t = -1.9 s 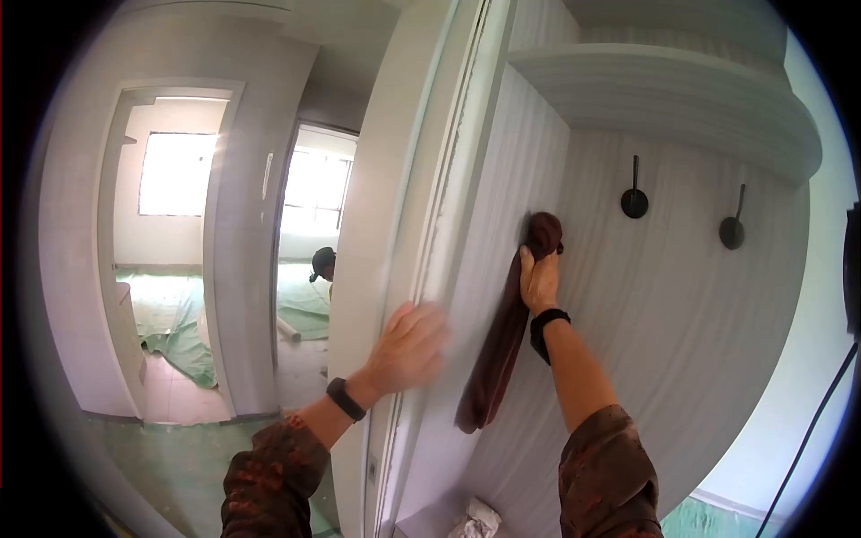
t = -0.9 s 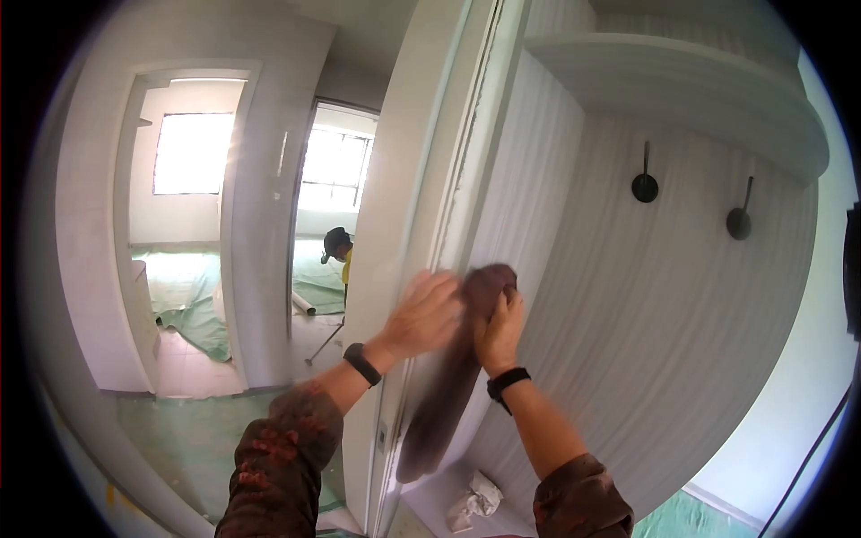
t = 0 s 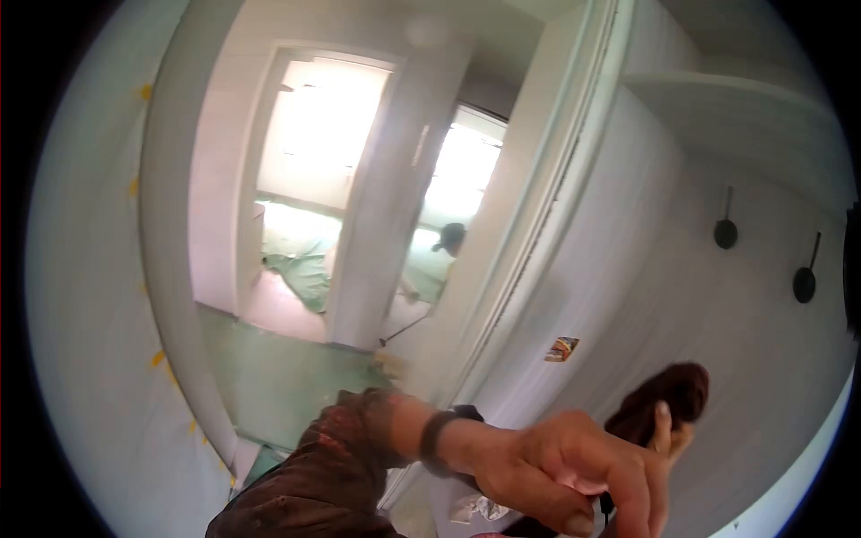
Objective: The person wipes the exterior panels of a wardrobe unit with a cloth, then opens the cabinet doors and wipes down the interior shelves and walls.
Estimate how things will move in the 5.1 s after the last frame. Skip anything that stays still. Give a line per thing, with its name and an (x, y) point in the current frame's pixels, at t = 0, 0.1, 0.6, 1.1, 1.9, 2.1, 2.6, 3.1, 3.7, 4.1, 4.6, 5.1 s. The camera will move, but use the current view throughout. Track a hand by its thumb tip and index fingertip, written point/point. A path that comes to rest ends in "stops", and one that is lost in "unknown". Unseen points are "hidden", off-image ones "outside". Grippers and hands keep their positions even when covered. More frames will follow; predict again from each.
dark brown cloth: (652, 403) (668, 418) (690, 461) (703, 485) outside (606, 536) outside (588, 532) (576, 533) (570, 530) stops
left hand: (609, 519)/outside outside outside outside unknown
right hand: (664, 402)/(661, 392) (674, 418)/(667, 406) (675, 472)/(670, 464) (670, 487)/(664, 481) (653, 515)/(646, 510) (644, 518)/(642, 505) (644, 515)/(646, 507) (649, 508)/(646, 509) (632, 505)/(632, 508) (624, 503)/(628, 506) (619, 497)/(619, 501) (614, 500)/(619, 504)

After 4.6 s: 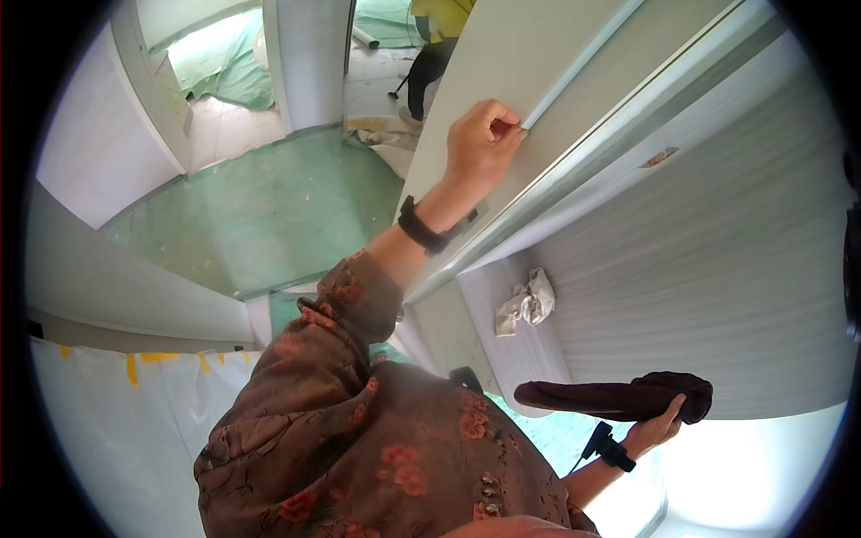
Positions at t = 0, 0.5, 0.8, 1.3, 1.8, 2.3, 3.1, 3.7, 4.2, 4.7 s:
dark brown cloth: (628, 398) (624, 394) (621, 398) (618, 397) (617, 394) (630, 398) (628, 399) (623, 396) (627, 401) (715, 376)
left hand: (522, 125)/(514, 116) (518, 127)/(509, 118) (502, 147)/(497, 122) (491, 150)/(490, 123) (493, 157)/(491, 130) (501, 183)/(511, 162) (458, 216)/(468, 203) (458, 225)/(463, 204) (459, 230)/(465, 213) (448, 263)/(449, 254)
right hand: (684, 392)/(678, 382) (677, 387)/(675, 379) (674, 390)/(669, 381) (671, 391)/(664, 383) (666, 387)/(662, 379) (674, 385)/(669, 377) (674, 387)/(668, 381) (672, 387)/(667, 380) (675, 393)/(671, 388) (779, 340)/(794, 341)

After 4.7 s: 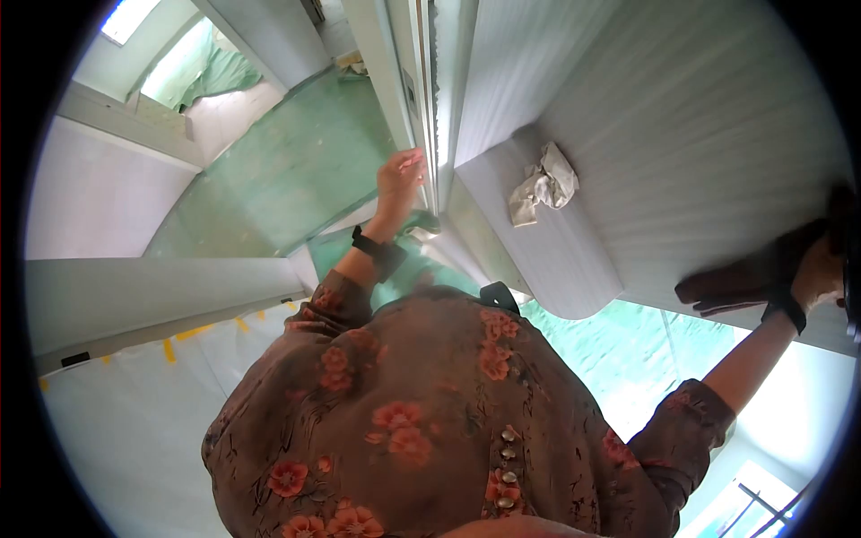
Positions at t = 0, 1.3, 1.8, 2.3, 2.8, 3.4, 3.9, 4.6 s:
dark brown cloth: (767, 269) (722, 265) (717, 261) (709, 257) (679, 265) (581, 235) (524, 227) (538, 333)
left hand: (419, 157)/(420, 148) (464, 204)/(466, 201) (390, 85)/(379, 70) (394, 73)/(395, 53) (414, 125)/(421, 108) (504, 229)/(513, 213) (496, 241)/(516, 224) (530, 307)/(568, 283)

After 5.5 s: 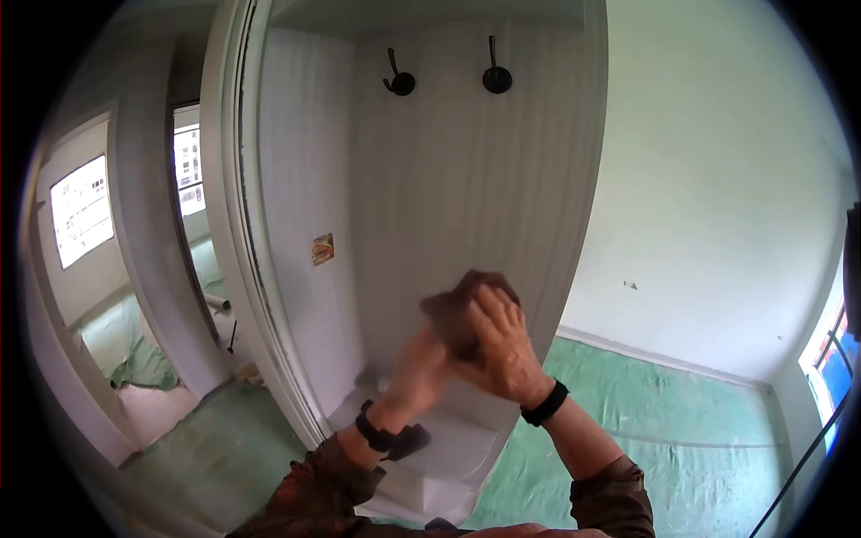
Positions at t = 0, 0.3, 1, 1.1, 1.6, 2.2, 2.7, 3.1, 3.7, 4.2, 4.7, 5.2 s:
dark brown cloth: (464, 312) (500, 212) (536, 7) (559, 27) (542, 78) (558, 111) (560, 155) (562, 215) (565, 266) (567, 245) (588, 188) (575, 87)
left hand: (450, 345)/(461, 312) (470, 272)/(474, 249) (439, 298)/(446, 299) (443, 299)/(449, 300) (445, 304)/(450, 305) (454, 299)/(458, 301) (486, 292)/(487, 288) (533, 297)/(540, 284) (527, 307)/(535, 294) (560, 272)/(553, 245) (549, 275)/(546, 245) (546, 277)/(544, 245)
right hand: (464, 346)/(473, 296) (516, 190)/(517, 145) outside (563, 4)/outside (542, 58)/(562, 41) (556, 105)/(568, 68) (566, 144)/(596, 110) (559, 217)/(588, 178) (569, 257)/(575, 235) (567, 241)/(578, 211) (580, 193)/(595, 153) (602, 67)/(603, 48)

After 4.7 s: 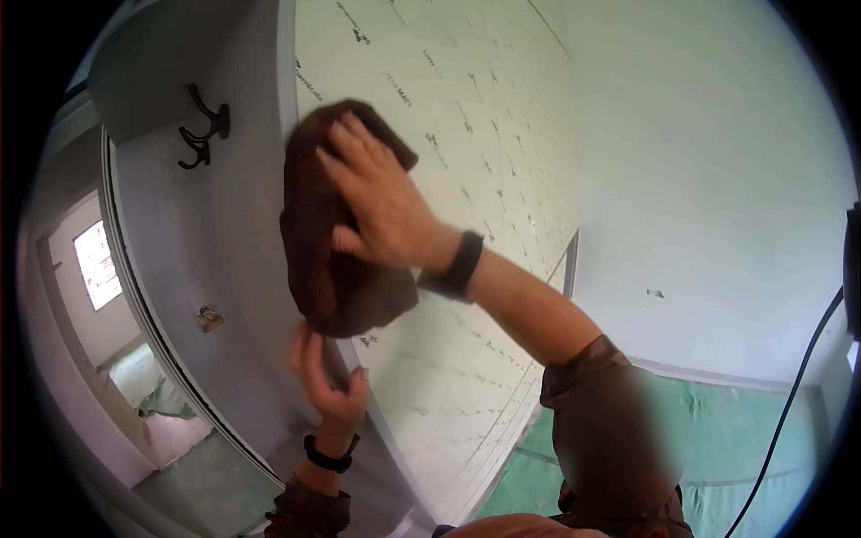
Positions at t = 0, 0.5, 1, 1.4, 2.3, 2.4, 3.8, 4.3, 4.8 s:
dark brown cloth: (334, 219) (323, 46) (475, 98) (433, 69) (482, 109) (491, 127) (535, 156) (534, 151) (529, 254)
left hand: (354, 365)/(313, 327) (346, 369)/(312, 328) (342, 368)/(296, 337) (351, 359)/(299, 336) (341, 364)/(292, 350) (340, 365)/(291, 351) (299, 408)/(278, 410) (302, 402)/(277, 409) (310, 393)/(286, 399)
right hand: (326, 232)/(320, 147) outside (474, 72)/(481, 62) (439, 40)/(451, 12) (490, 90)/(503, 74) (496, 107)/(508, 92) (538, 146)/(547, 134) (536, 139)/(546, 129) (525, 259)/(529, 233)

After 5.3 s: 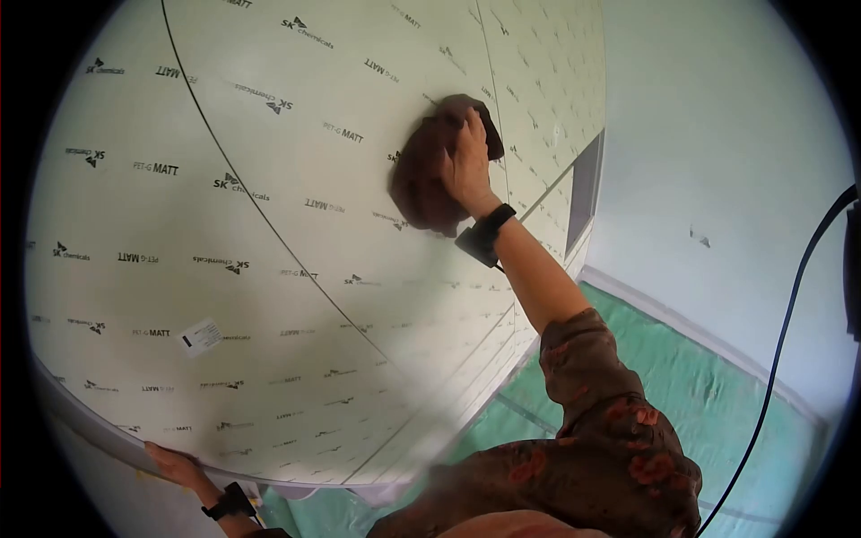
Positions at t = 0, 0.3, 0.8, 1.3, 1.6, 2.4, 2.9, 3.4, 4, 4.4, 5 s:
dark brown cloth: (433, 164) (438, 160) (421, 213) (323, 258) (329, 261) (333, 259) (333, 259) (416, 175) (475, 65) (547, 169) (517, 79)
left hand: (148, 442)/(151, 434) (144, 435)/(134, 432) (433, 223)/(396, 185) (326, 250)/(297, 234) (329, 252)/(295, 233) (330, 247)/(295, 229) (331, 246)/(296, 230) (420, 179)/(393, 161) (406, 211)/(403, 181) (327, 260)/(319, 231) (329, 233)/(311, 208)
right hand: (433, 143)/(457, 109) (440, 138)/(456, 101) (434, 191)/(409, 154) outside outside outside outside (445, 201)/(421, 137) (475, 83)/(488, 54) (548, 151)/(559, 151) (519, 38)/(531, 25)

